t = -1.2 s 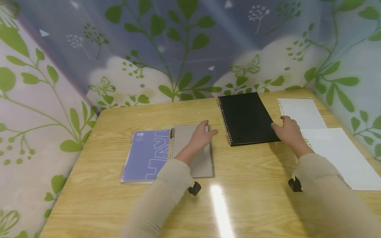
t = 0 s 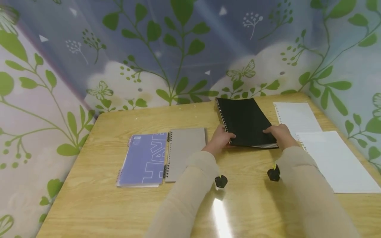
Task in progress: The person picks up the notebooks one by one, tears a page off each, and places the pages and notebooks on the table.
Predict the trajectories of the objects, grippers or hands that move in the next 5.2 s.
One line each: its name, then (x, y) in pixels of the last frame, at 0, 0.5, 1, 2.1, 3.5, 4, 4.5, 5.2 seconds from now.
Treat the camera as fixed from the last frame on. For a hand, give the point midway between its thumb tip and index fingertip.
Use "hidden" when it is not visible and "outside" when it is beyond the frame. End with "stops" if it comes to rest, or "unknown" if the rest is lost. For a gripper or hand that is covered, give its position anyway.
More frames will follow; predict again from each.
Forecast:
black spiral notebook: (245, 123) (247, 133) (243, 148) (241, 145) (212, 149) stops
left hand: (228, 129) (226, 143) (221, 156) (223, 150) (170, 142) (166, 157) (166, 157) (168, 146)
right hand: (269, 127) (265, 139) (262, 153) (258, 137) (252, 138) (249, 141) (253, 133) (248, 127)

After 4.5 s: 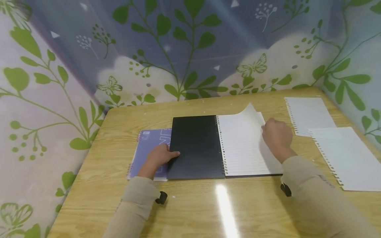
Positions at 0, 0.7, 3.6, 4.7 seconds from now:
left hand: (175, 153) (177, 142) unknown
right hand: (264, 129) (258, 123) (263, 127) (269, 152)

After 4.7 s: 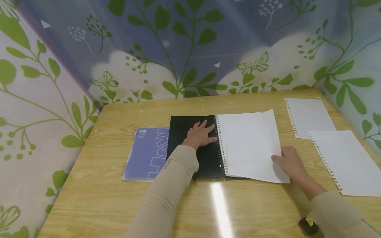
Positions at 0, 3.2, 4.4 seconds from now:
black spiral notebook: hidden (219, 146) (247, 138)
white lined notebook page: (251, 145) (325, 188) (325, 188)
right hand: (269, 153) (303, 139) (255, 118)

